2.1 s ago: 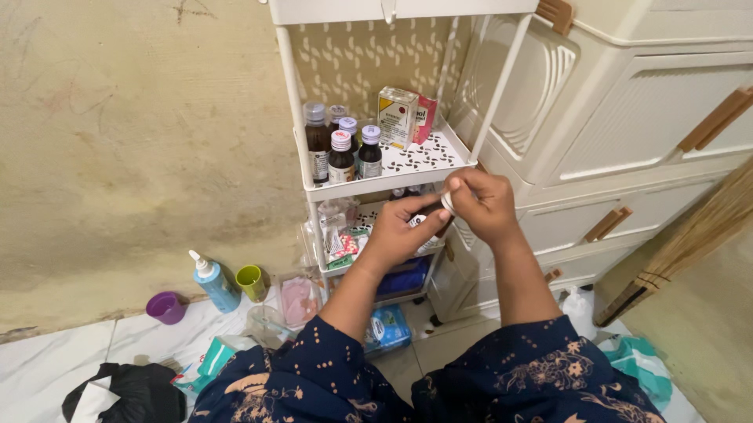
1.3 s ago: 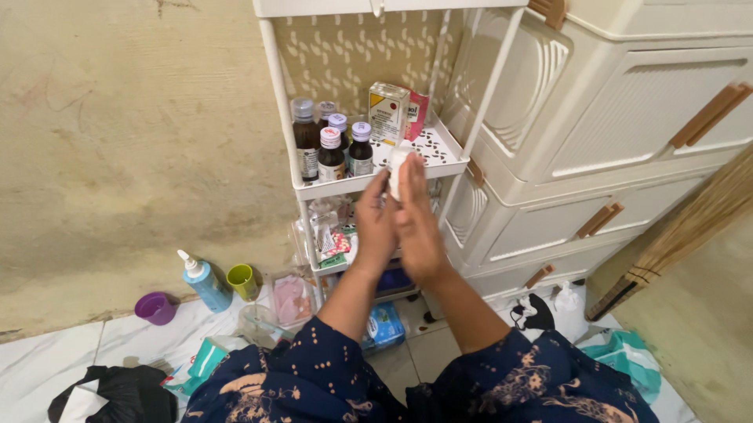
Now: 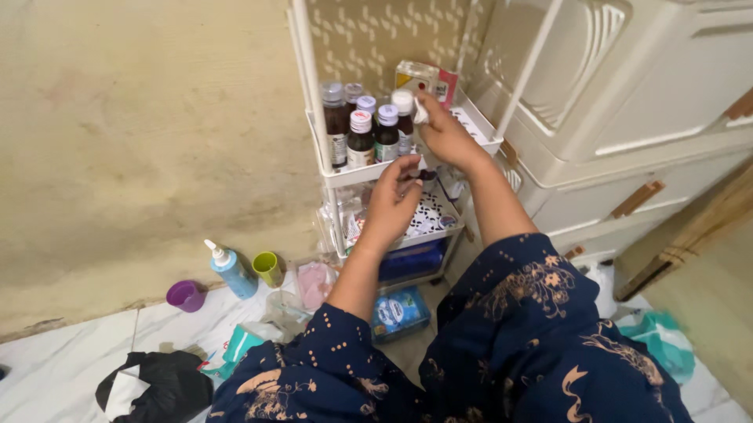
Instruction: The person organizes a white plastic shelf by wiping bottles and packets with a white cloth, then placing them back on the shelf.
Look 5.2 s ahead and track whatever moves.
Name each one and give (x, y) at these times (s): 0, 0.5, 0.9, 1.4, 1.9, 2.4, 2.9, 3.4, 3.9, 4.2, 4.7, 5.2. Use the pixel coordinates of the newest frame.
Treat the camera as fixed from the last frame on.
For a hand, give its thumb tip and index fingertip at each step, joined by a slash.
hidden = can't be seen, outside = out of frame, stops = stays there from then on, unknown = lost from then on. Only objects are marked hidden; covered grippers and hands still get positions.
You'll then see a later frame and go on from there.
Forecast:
white wiping cloth: (420, 112) (418, 183) (425, 186) (434, 191) (528, 153) (470, 150) (471, 152) (493, 141) (470, 168) (476, 158) (471, 177) (468, 143)
brown bottle with red-printed cap: hidden hidden hidden (422, 206) (464, 168) (447, 160) (444, 176) (464, 157) (443, 178) (446, 174) (445, 174) (444, 190)
left hand: (421, 183)/(418, 156) (410, 195)/(411, 176) (411, 190)/(402, 170) (433, 224)/(410, 180) (481, 177)/(463, 152) (440, 169)/(446, 152) (423, 154)/(464, 158) (446, 178)/(454, 153) (425, 176)/(451, 168) (423, 160)/(448, 152) (409, 160)/(432, 166) (416, 182)/(462, 174)
right hand: (425, 129)/(411, 93) (426, 194)/(414, 182) (401, 187)/(399, 166) (434, 204)/(423, 188) (538, 155)/(540, 141) (472, 179)/(471, 142) (473, 173)/(468, 137) (488, 168)/(493, 127) (468, 188)/(462, 150) (481, 173)/(473, 137) (462, 197)/(482, 143) (481, 181)/(462, 150)

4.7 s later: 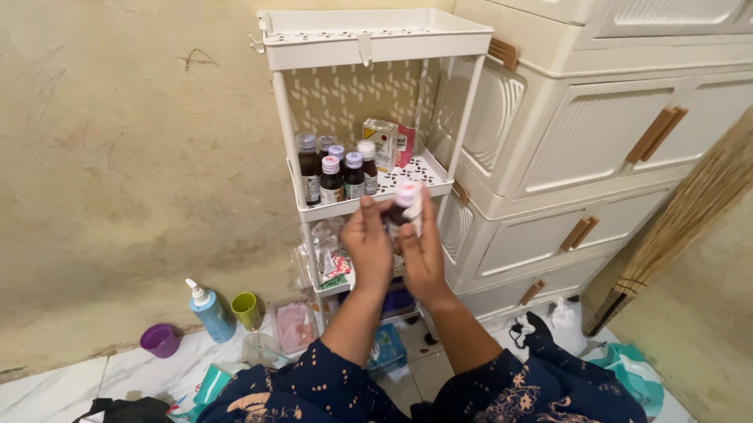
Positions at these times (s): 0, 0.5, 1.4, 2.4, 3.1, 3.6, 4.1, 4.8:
white wiping cloth: (414, 211) (415, 187) (400, 212) (396, 221) hidden hidden (411, 245) hidden
brown bottle with red-printed cap: (401, 214) (402, 227) (385, 214) (370, 209) (381, 201) (372, 178) stops
left hand: (369, 202)/(391, 208) (370, 215)/(414, 213) (359, 200)/(384, 185) (392, 208)/(367, 189) (361, 232)/(358, 178) (352, 203)/(362, 210) (384, 257)/(375, 261) (391, 240)/(385, 225)
right hand: (406, 226)/(422, 185) (426, 216)/(413, 193) (403, 227)/(406, 201) (396, 226)/(377, 220) (382, 223)/(389, 186) (367, 190)/(381, 163) (401, 255)/(398, 253) (384, 233)/(383, 218)

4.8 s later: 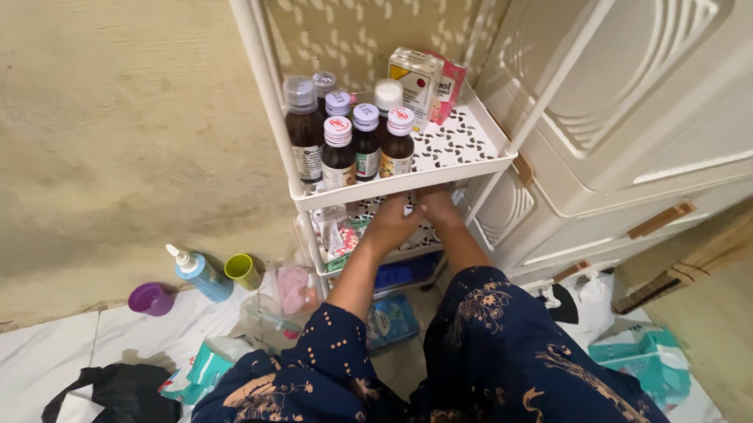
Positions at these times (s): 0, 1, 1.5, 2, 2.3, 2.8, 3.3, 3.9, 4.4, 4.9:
white wiping cloth: hidden (523, 244) (563, 234) (536, 210) (503, 246) (521, 266) (461, 269) (503, 264) (531, 199) (514, 201)
brown bottle with red-printed cap: hidden (467, 218) (531, 263) (494, 231) (481, 230) (495, 239) (495, 272) (463, 227) (527, 239) (510, 238)
left hand: (422, 208)/(415, 185) (493, 252)/(447, 201) (548, 306)/(515, 229) (530, 266)/(481, 208) (509, 256)/(468, 205) (505, 280)/(483, 211) (445, 287)/(481, 235) (426, 184)/(468, 182) (487, 203)/(490, 243) (463, 202)/(492, 229)
right hand: (411, 187)/(410, 167) (504, 261)/(514, 249) (572, 247)/(575, 220) (530, 254)/(535, 226) (514, 279)/(518, 259) (473, 283)/(511, 209) (456, 316)/(475, 265) (456, 261)/(495, 201) (507, 246)/(563, 194) (489, 231)/(542, 203)

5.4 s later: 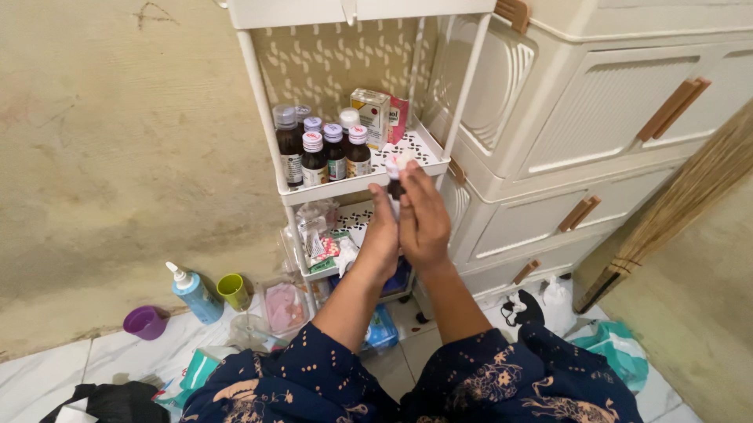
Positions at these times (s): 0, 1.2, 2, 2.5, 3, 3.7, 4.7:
white wiping cloth: (406, 159) (411, 190) hidden hidden (372, 183) (419, 182) (389, 158)
brown bottle with red-printed cap: (397, 192) (379, 178) (343, 148) (346, 156) stops
clear bag of pink capsules: (327, 247) (327, 247) (327, 247) hidden hidden (404, 228) (374, 154)
left hand: (370, 190)/(403, 186) (401, 190)/(366, 164) (327, 194)/(329, 185) (344, 241)/(337, 214) (331, 257)/(310, 238) (390, 246)/(391, 220) (332, 232)/(334, 214)
right hand: (406, 196)/(404, 175) (403, 196)/(403, 163) (337, 166)/(356, 133) (343, 172)/(360, 141) (356, 181)/(364, 157) (423, 186)/(419, 168) (398, 165)/(385, 151)

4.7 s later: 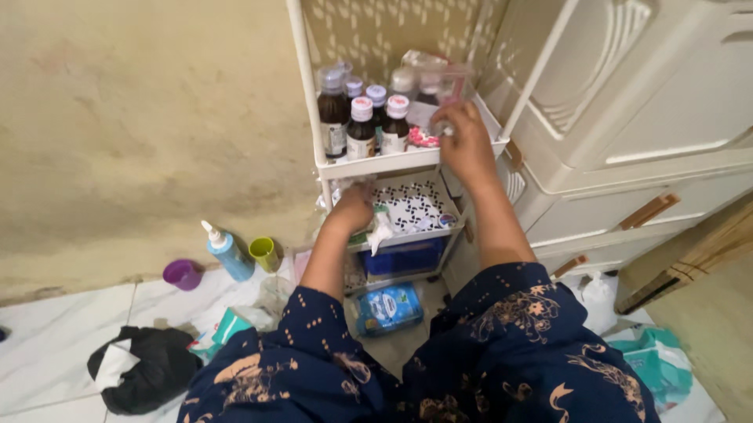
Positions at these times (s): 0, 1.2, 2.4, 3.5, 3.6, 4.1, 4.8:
white wiping cloth: (444, 128) (481, 150) hidden (450, 191) (440, 195) (465, 147) (445, 190)
labeled bag of dark red capsules: hidden (424, 214) (442, 109) (437, 114) stops
crumpled white tissue: (380, 230) hidden (384, 223) (419, 191) (419, 181) (445, 143) (441, 190)
left hand: (368, 200)/(371, 182) (412, 194)/(416, 178) (379, 233)/(377, 218) (405, 207)/(412, 189) (410, 198)/(412, 181) (373, 203)/(369, 192) (366, 211)/(364, 197)
right hand: (452, 137)/(441, 120) (478, 155)/(474, 143) (461, 114)/(472, 97) (428, 197)/(428, 178) (422, 205)/(420, 174) (460, 147)/(463, 132) (435, 192)/(428, 185)

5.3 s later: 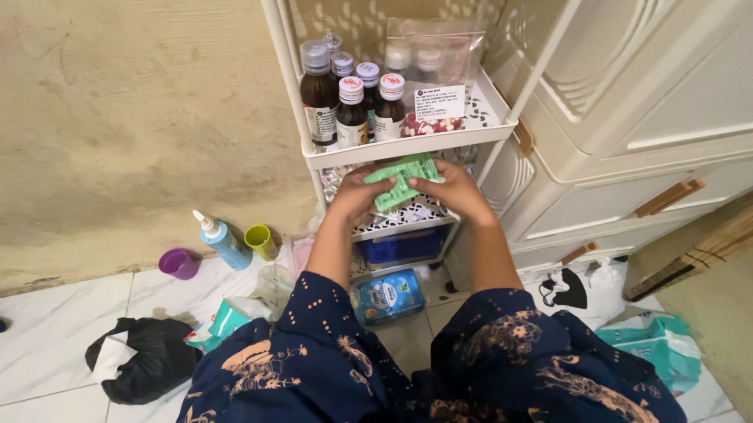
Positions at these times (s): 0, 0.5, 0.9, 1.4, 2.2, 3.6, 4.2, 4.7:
white wiping cloth: hidden hidden hidden (450, 193) hidden hidden hidden (467, 173)
green medicine packets: (402, 180) (396, 215) (368, 214) (400, 199) (410, 190) (384, 201) (394, 205) (427, 177)
left hand: (395, 183)/(392, 170) (392, 213)/(400, 197) (362, 227)/(361, 199) (380, 210)/(373, 186) (387, 170)/(406, 172) (374, 181)/(395, 180) (385, 184)/(411, 200) (394, 189)/(397, 168)
right hand: (410, 184)/(415, 169) (409, 190)/(403, 183) (391, 214)/(395, 203) (446, 206)/(435, 200) (414, 189)/(412, 182) (399, 224)/(393, 216) (404, 203)/(402, 192) (440, 172)/(438, 159)

